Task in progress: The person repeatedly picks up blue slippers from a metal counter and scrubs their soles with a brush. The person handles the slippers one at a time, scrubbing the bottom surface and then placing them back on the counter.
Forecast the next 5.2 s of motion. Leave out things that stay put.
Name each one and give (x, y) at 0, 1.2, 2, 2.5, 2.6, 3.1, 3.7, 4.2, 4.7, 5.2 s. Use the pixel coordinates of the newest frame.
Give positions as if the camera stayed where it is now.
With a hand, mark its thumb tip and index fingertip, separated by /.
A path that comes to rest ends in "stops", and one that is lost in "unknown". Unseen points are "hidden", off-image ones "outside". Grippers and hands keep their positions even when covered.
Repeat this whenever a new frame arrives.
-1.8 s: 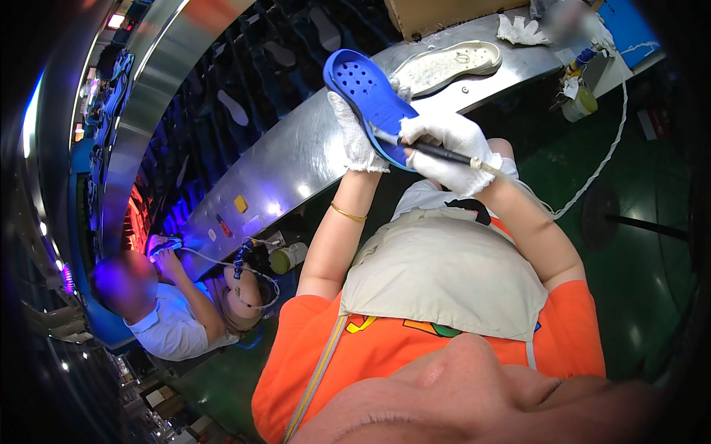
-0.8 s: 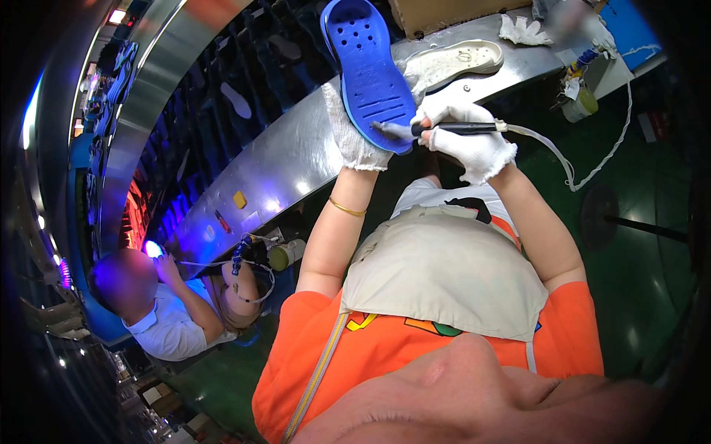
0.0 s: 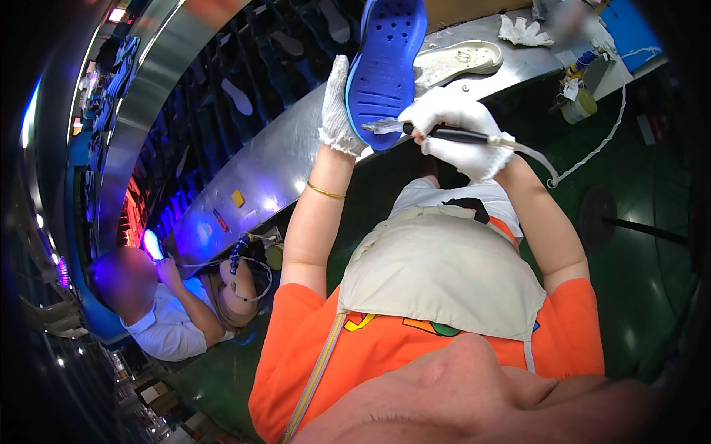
black-handled brush with hose: (440, 132) (432, 147) (435, 98) (438, 66) (433, 98) (455, 116) (477, 86) (444, 108) (461, 111) (445, 108)
blue slipper sole: (384, 69) (378, 81) (395, 94) (397, 92) (383, 90) (355, 72) outside hidden hidden hidden
blue slipper sole: hidden hidden hidden (114, 64) (114, 64) (114, 64) (114, 64) (119, 58) (148, 36) (397, 152)
left hand: (336, 60)/(395, 53) (341, 78)/(389, 66) (359, 87)/(400, 73) (350, 86)/(401, 70) (340, 85)/(391, 71) (303, 61)/(354, 52) outside (108, 43)/(104, 41) (157, 43)/(157, 31) (324, 109)/(398, 89)
right hand: (427, 145)/(425, 138) (414, 155)/(410, 151) (412, 100)/(409, 87) (423, 72)/(420, 60) (420, 110)/(415, 97) (447, 114)/(437, 111) (459, 95)/(461, 88) (428, 116)/(424, 107) (441, 113)/(441, 91) (426, 116)/(423, 96)

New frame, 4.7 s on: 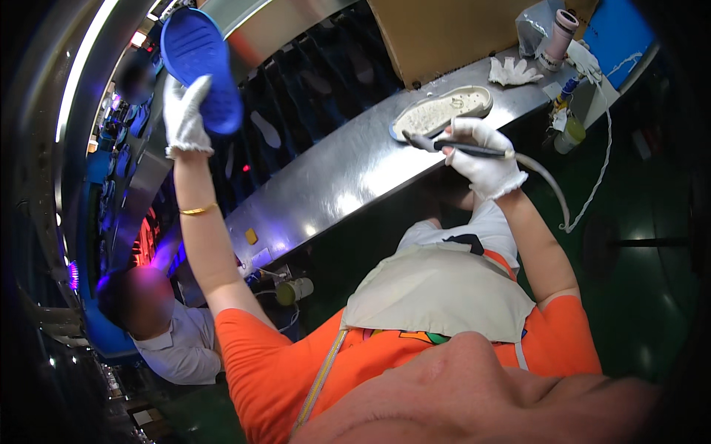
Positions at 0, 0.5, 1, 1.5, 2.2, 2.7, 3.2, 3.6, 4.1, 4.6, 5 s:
black-handled brush with hose: (464, 148) (452, 146) (451, 160) (437, 184) (453, 214) (438, 182) (434, 182) (429, 182) (428, 183) (440, 160) (447, 161)
blue slipper sole: (203, 69) (415, 186) (408, 183) (407, 188) (410, 198) (354, 150) (350, 133) (380, 136) (376, 145) (348, 129) (374, 174)
left hand: (207, 78)/(204, 67) (353, 151)/(413, 133) (358, 158)/(402, 139) (361, 159)/(400, 146) (368, 182)/(427, 184) (305, 166)/(370, 121) (298, 154)/(370, 111) (338, 127)/(391, 122) (366, 113)/(390, 128) (311, 108)/(354, 103) (347, 152)/(381, 146)
right hand: (449, 150)/(448, 132) (437, 153)/(434, 137) (434, 165)/(433, 153) (423, 188)/(420, 171) (437, 215)/(440, 207) (415, 196)/(415, 188) (415, 192)/(415, 182) (418, 196)/(415, 190) (418, 196)/(417, 192) (428, 172)/(425, 167) (428, 167)/(425, 155)

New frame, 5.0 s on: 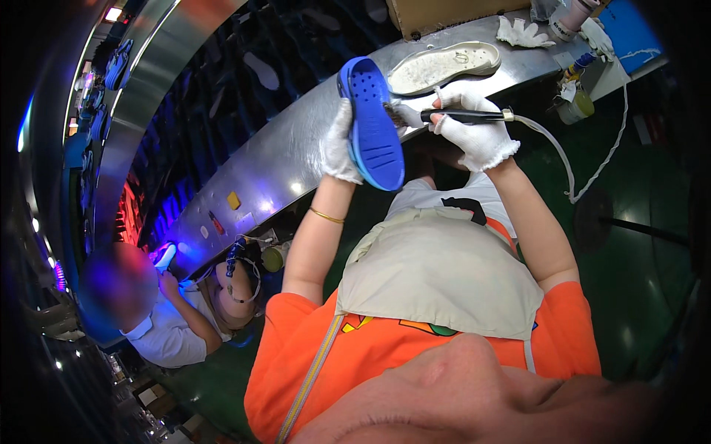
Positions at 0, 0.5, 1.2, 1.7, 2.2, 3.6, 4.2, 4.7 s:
black-handled brush with hose: (458, 115) (456, 119) (444, 133) (443, 135) (437, 147) (432, 148) (454, 124) (451, 115)
blue slipper sole: (372, 124) (396, 126) (371, 109) (367, 81) (369, 76) (405, 83) (405, 114) (375, 83)
left hand: (342, 98)/(381, 94) (352, 102)/(396, 89) (319, 97)/(367, 76) (322, 98)/(370, 72) (318, 89)/(375, 66) (366, 57)/(403, 69) (397, 71)/(416, 93) (333, 75)/(386, 68)
right hand: (436, 120)/(433, 107) (429, 124)/(427, 111) (420, 139)/(416, 128) (418, 145)/(419, 132) (417, 154)/(416, 147) (418, 162)/(416, 156) (440, 141)/(434, 136) (427, 131)/(423, 122)

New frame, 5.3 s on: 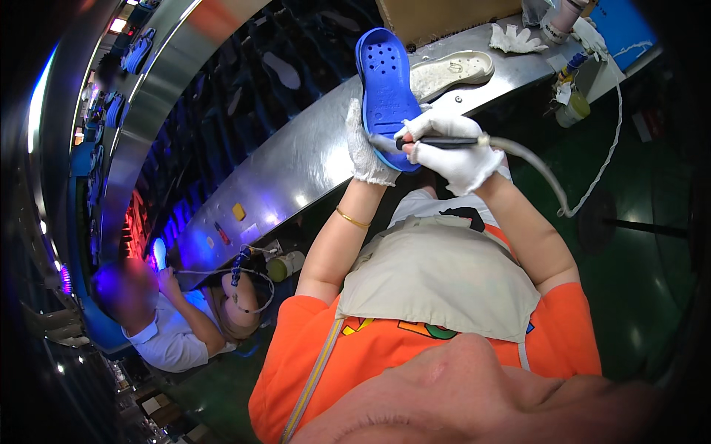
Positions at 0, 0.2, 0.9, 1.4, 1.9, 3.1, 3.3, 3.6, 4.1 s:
black-handled brush with hose: (435, 142) (458, 97) (446, 93) (474, 99) (457, 114) (465, 119) (448, 136) (453, 150) (447, 145)
blue slipper sole: (389, 100) (399, 104) (380, 99) outside hidden hidden hidden hidden hidden
blue slipper sole: (139, 52) (139, 52) (139, 52) (139, 52) (133, 49) (402, 151) (413, 158) (400, 150) (404, 158)
left hand: (367, 104)/(396, 95) (363, 102)/(401, 87) (344, 87)/(391, 79) outside (148, 45)/(134, 59) (350, 115)/(412, 104) (351, 118)/(404, 105) (342, 122)/(395, 106) (347, 130)/(396, 112)
right hand: (413, 147)/(412, 139) (429, 101)/(428, 93) (428, 100)/(423, 92) (459, 108)/(462, 98) (446, 122)/(444, 112) (445, 121)/(446, 98) (436, 139)/(434, 128) (435, 153)/(431, 141) (424, 154)/(421, 137)

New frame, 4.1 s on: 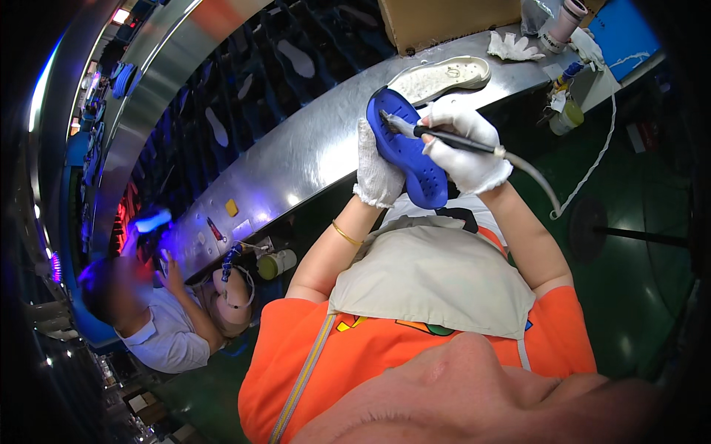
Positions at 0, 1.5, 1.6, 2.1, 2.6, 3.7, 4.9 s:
black-handled brush with hose: (449, 138) (443, 145) (439, 141) (437, 140) (434, 139) (452, 115) (451, 132)
blue slipper sole: (407, 150) (340, 99) (339, 95) (379, 94) (375, 101) (407, 139) (383, 102)
left hand: (354, 121)/(400, 108) (286, 123)/(363, 72) (285, 119)/(367, 71) (338, 82)/(394, 80) (361, 67)/(391, 86) (372, 114)/(412, 106) (333, 115)/(384, 91)
right hand: (427, 146)/(425, 130) (418, 148)/(419, 138) (418, 147)/(419, 136) (421, 157)/(418, 150) (419, 155)/(417, 150) (428, 120)/(429, 107) (425, 138)/(424, 127)

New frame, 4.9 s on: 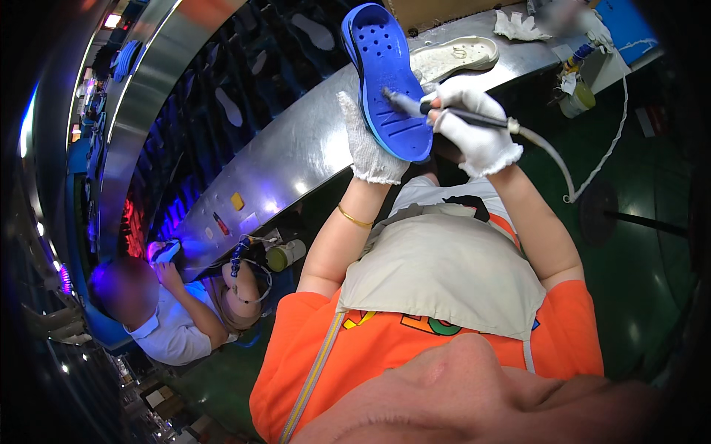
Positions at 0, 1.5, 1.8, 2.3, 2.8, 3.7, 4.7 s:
black-handled brush with hose: (460, 114) (432, 138) (433, 138) (447, 125) (451, 114) (450, 101) (459, 90)
blue slipper sole: (387, 84) (377, 72) (400, 85) (400, 110) (384, 85) (391, 107) (384, 101)
left hand: (334, 99)/(387, 73) (323, 67)/(384, 55) (358, 65)/(389, 70) (382, 76)/(402, 89) (341, 72)/(391, 71) (359, 102)/(393, 86) (357, 91)/(387, 79)
right hand: (433, 121)/(432, 109) (417, 149)/(417, 142) (419, 154)/(413, 147) (433, 145)/(425, 139) (430, 132)/(426, 124) (420, 102)/(419, 95) (438, 87)/(436, 76)

